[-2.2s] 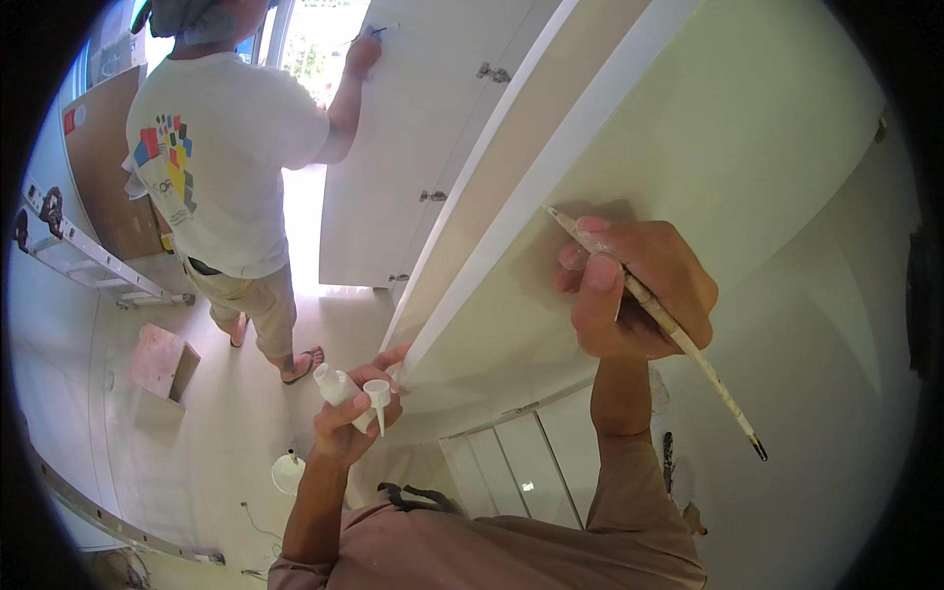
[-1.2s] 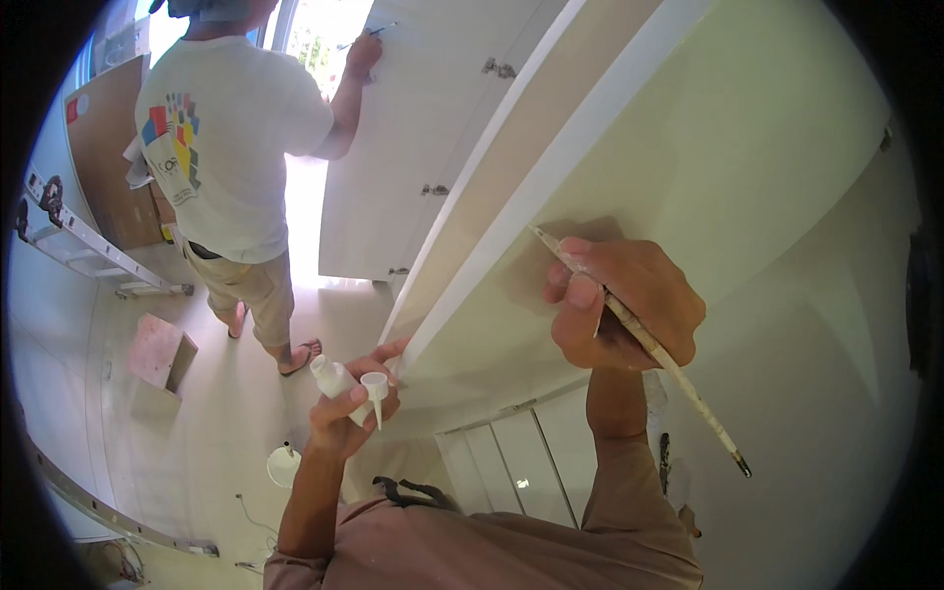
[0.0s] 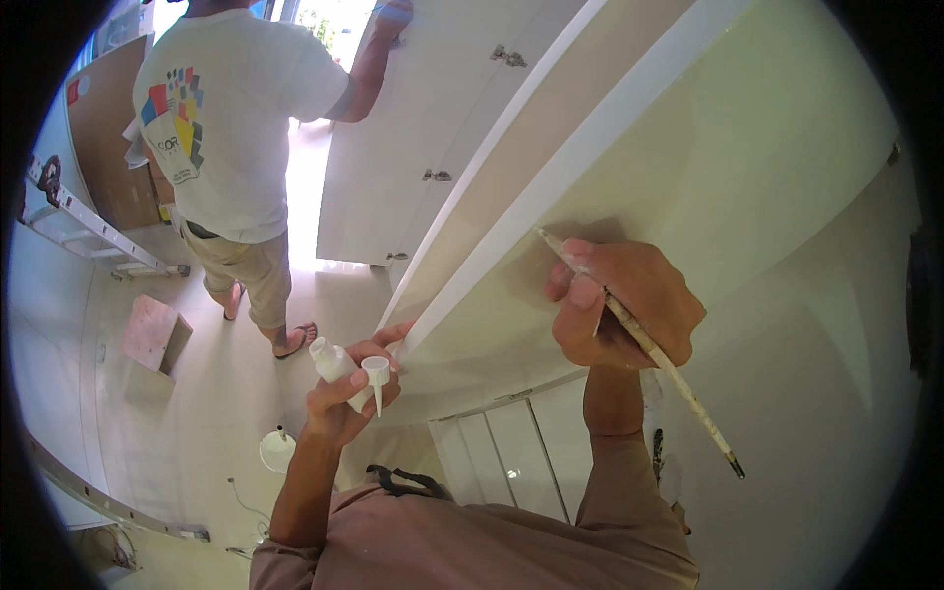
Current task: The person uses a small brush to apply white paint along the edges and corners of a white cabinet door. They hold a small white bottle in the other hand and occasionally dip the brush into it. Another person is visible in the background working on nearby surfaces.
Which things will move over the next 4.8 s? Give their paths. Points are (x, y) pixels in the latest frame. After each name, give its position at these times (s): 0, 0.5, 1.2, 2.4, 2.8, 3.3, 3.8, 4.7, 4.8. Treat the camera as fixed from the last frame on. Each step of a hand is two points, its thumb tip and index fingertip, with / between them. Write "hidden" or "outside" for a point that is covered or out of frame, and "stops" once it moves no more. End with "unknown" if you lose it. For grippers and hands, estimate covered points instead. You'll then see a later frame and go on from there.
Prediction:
thin paintbrush: (646, 342) (647, 358) (613, 329) (606, 348) (617, 323) (605, 344) (602, 343) (594, 341) (592, 338)
small white bottle: (338, 370) (338, 375) (327, 365) (327, 365) (326, 365) (325, 367) stops
left hand: (356, 378)/(394, 362) (355, 382)/(395, 367) (345, 371)/(385, 359) (348, 373)/(386, 361) (347, 374)/(386, 362) (346, 375)/(383, 363) (345, 375)/(384, 362) stops
right hand: (584, 268)/(580, 243) (578, 279)/(578, 257) (553, 270)/(549, 244) (538, 290)/(535, 272) (565, 272)/(570, 245) (541, 286)/(540, 269) (532, 289)/(524, 273) (526, 282)/(519, 261) (530, 277)/(528, 253)

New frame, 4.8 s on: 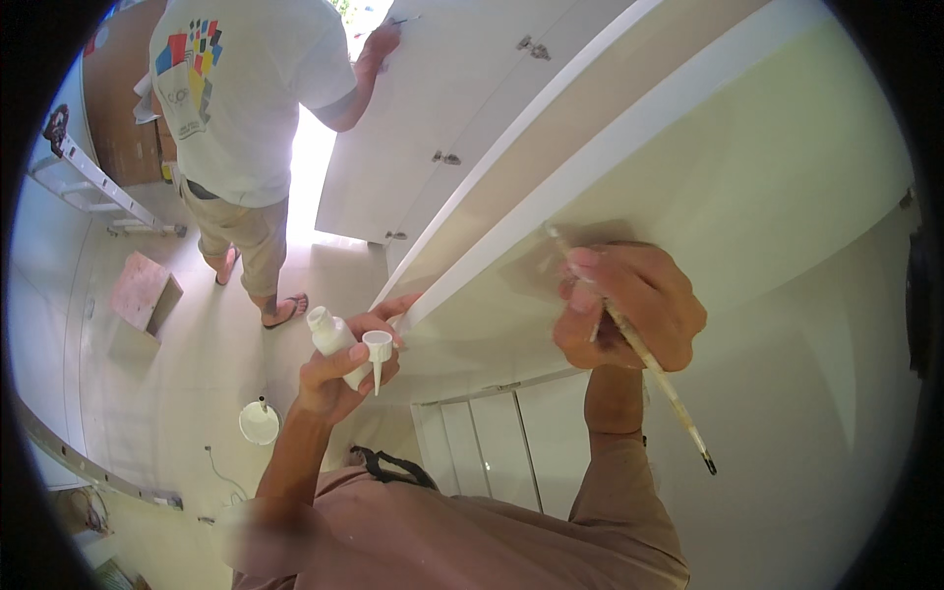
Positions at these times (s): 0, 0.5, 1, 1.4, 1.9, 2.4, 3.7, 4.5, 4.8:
thin paintbrush: (636, 341) (638, 326) (653, 369) (641, 369) (647, 340) (628, 306) (622, 313) stops
small white bottle: (336, 342) (328, 344) (361, 372) (359, 371) (388, 345) (387, 311) stops
white nozzle cap: (378, 351) (369, 353) (399, 380) (398, 377) (425, 351) (423, 320) stops
left hand: (357, 351)/(398, 342) (348, 354)/(391, 343) (380, 381)/(417, 368) (378, 382)/(413, 369) (406, 353)/(439, 343) (406, 319)/(437, 312) stops
right hand: (581, 276)/(588, 253) (584, 263)/(595, 236) (617, 308)/(628, 285) (600, 312)/(606, 297) (613, 292)/(614, 277) (578, 266)/(585, 247) (567, 261)/(576, 243) (572, 250)/(581, 238) (572, 247)/(580, 238)

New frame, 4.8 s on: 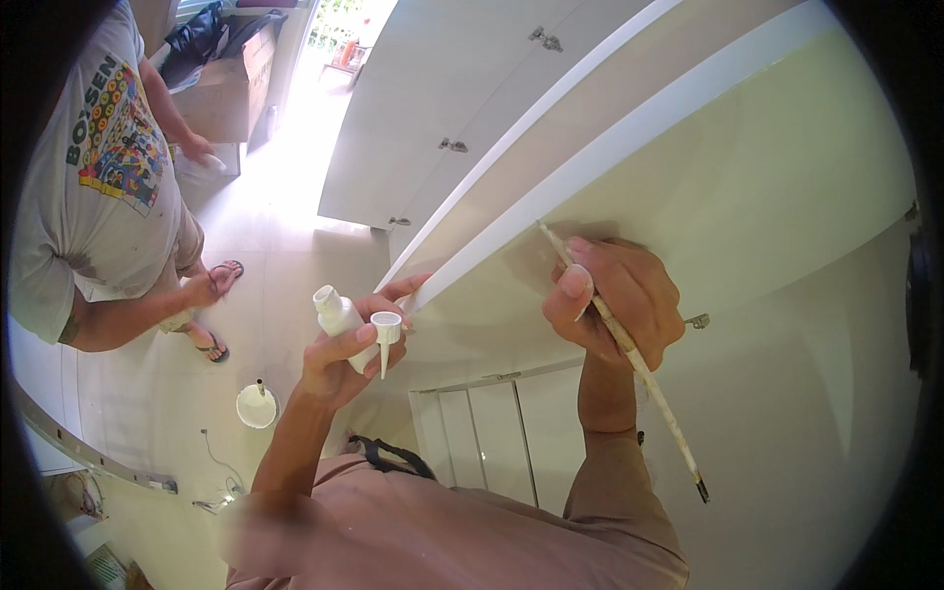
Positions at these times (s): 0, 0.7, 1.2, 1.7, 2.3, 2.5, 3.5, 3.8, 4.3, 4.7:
thin paintbrush: (631, 351) (621, 317) (577, 340) (565, 310) (556, 342) (537, 362) (701, 216) (716, 208) (689, 231) (613, 294)
small white bottle: (341, 323) (336, 317) (333, 318) (331, 320) (323, 320) (317, 327) (340, 342) stops
white nozzle cap: (386, 332) (380, 330) (377, 329) (374, 329) (365, 325) (356, 325) (379, 340) (375, 343) stops
left hand: (366, 333)/(405, 324) (358, 328)/(399, 320) (355, 327)/(398, 321) (351, 327)/(394, 319) (341, 322)/(382, 311) (335, 324)/(372, 313) (360, 340)/(387, 328) (355, 345)/(386, 333) (353, 354)/(388, 337) (350, 347)/(384, 334)
right hand: (565, 256)/(576, 245) (611, 256)/(610, 226) (568, 265)/(562, 224) (549, 244)/(548, 226) (514, 293)/(524, 301) (493, 318)/(511, 323) (696, 135)/(741, 81) (702, 116)/(741, 65) (675, 160)/(693, 93) (573, 229)/(589, 206)

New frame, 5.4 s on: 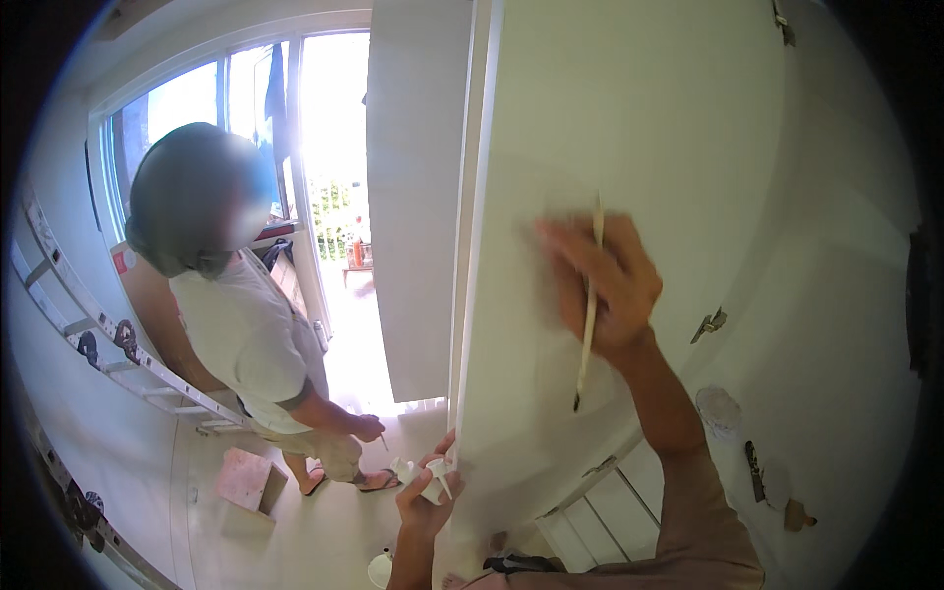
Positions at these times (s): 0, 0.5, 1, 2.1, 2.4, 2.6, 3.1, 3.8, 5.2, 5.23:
thin paintbrush: (593, 302) (586, 189) (573, 210) (558, 224) (528, 237) (496, 299) (488, 396) (480, 441) outside outside
small white bottle: (416, 478) (415, 479) (415, 480) (411, 476) (398, 483) (385, 498) (377, 518) (377, 531) (332, 536) (331, 536)
white nozzle cap: (438, 471) (439, 472) (439, 474) (437, 471) (423, 479) (409, 494) (399, 516) (399, 529) (353, 535) (352, 537)
left hand: (422, 474)/(444, 461) (421, 473)/(444, 461) (422, 477)/(446, 464) (419, 472)/(444, 461) (408, 482)/(432, 471) (394, 496)/(417, 486) (386, 517)/(409, 508) (385, 531)/(408, 523) (334, 529)/(360, 527) (334, 532)/(359, 529)
right hand: (551, 267)/(551, 243) (540, 102)/(523, 69) (536, 146)/(507, 120) (518, 145)/(499, 130) (493, 151)/(466, 136) (466, 214)/(427, 208) (458, 315)/(429, 307) (456, 345)/(413, 352) (414, 551)/(420, 555) (403, 541)/(406, 544)

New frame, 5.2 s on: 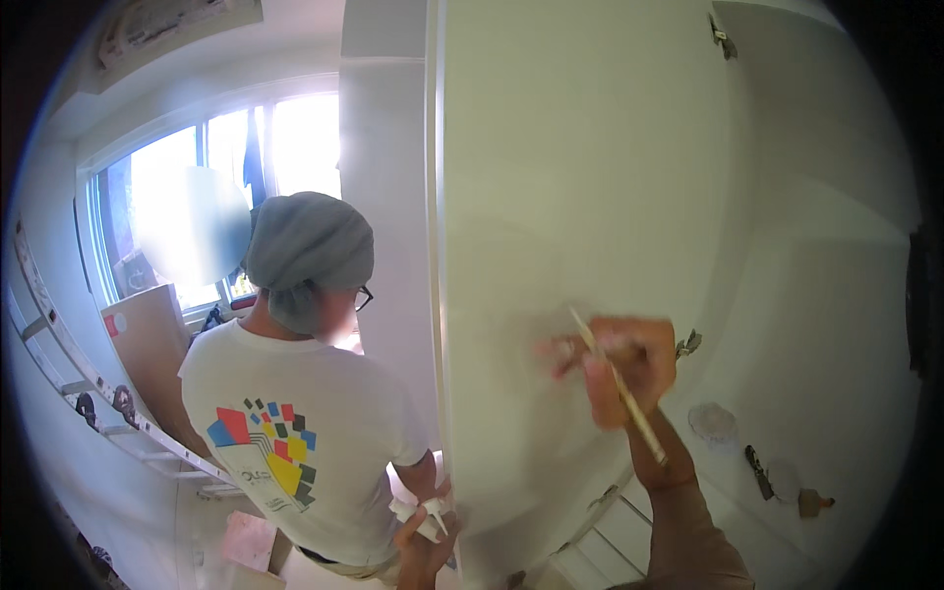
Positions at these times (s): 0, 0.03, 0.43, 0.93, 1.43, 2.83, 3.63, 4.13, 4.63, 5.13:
thin paintbrush: (619, 383) (622, 369) (727, 173) (742, 384) outside (640, 423) (627, 428) (679, 397) outside (549, 551)
small white bottle: (413, 518) (413, 518) (408, 568) outside outside (374, 588) (400, 586) (382, 589) outside outside
white nozzle cap: (435, 510) (435, 512) (433, 560) (422, 588) outside (399, 586) (426, 582) (407, 585) outside outside
left hand: (415, 509)/(440, 502) (415, 511)/(440, 503) (412, 562)/(436, 550) outside/(434, 557) outside/(389, 581) (383, 589)/(405, 577) (411, 587)/(434, 569) (387, 587)/(417, 574) outside outside/(371, 588)
right hand: (575, 364)/(590, 342) (574, 342)/(587, 318) (572, 119)/(549, 96) (548, 315)/(521, 272) (174, 415)/(172, 348) (476, 314)/(435, 282) (563, 331)/(534, 323) (600, 298)/(614, 278) (491, 580)/(481, 565) (522, 529)/(528, 520)

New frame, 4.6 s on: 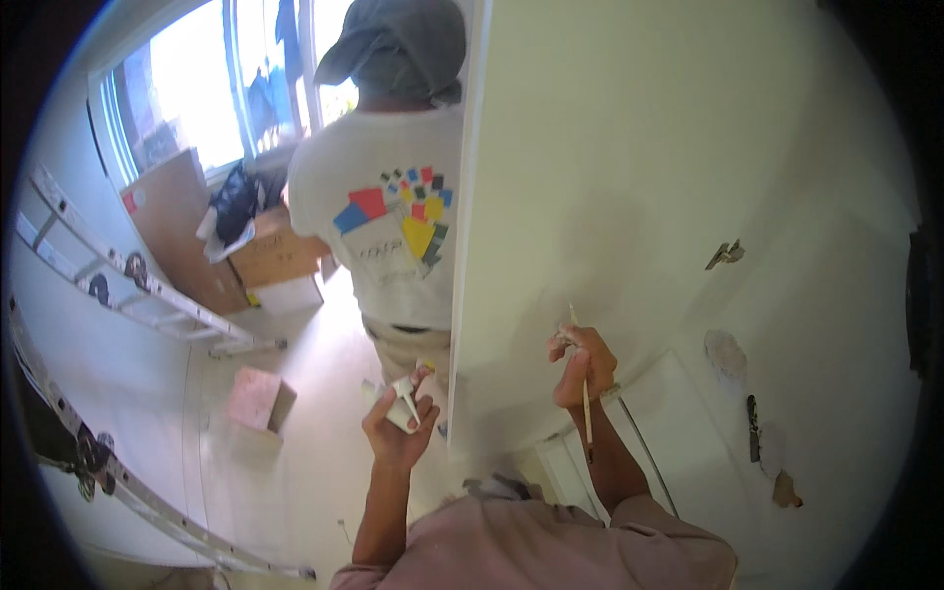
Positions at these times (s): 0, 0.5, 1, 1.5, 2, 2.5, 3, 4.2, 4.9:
thin paintbrush: (583, 383) (615, 342) (617, 365) (617, 422) (602, 425) (586, 417) (568, 395) (638, 183) (623, 114)
small white bottle: (389, 404) (415, 403) (445, 486) (492, 504) (478, 480) (465, 464) (462, 462) (461, 360) (464, 344)
white nozzle cap: (404, 392) (432, 386) (456, 467) (520, 482) (509, 463) (498, 447) (493, 444) (483, 344) (486, 332)
left hand: (385, 389)/(410, 381) (412, 391)/(435, 376) (442, 474)/(456, 454) (509, 494)/(521, 468) (497, 476)/(513, 454) (487, 459)/(502, 434) (480, 456)/(496, 434) (471, 352)/(485, 332) (477, 344)/(493, 327)
right hand: (575, 346)/(566, 328) (591, 314)/(597, 306) (601, 362)/(600, 354) (586, 437)/(582, 423) (563, 445)/(562, 435) (548, 434)/(545, 426) (556, 402)/(549, 406) (597, 171)/(588, 156) (585, 101)/(573, 87)

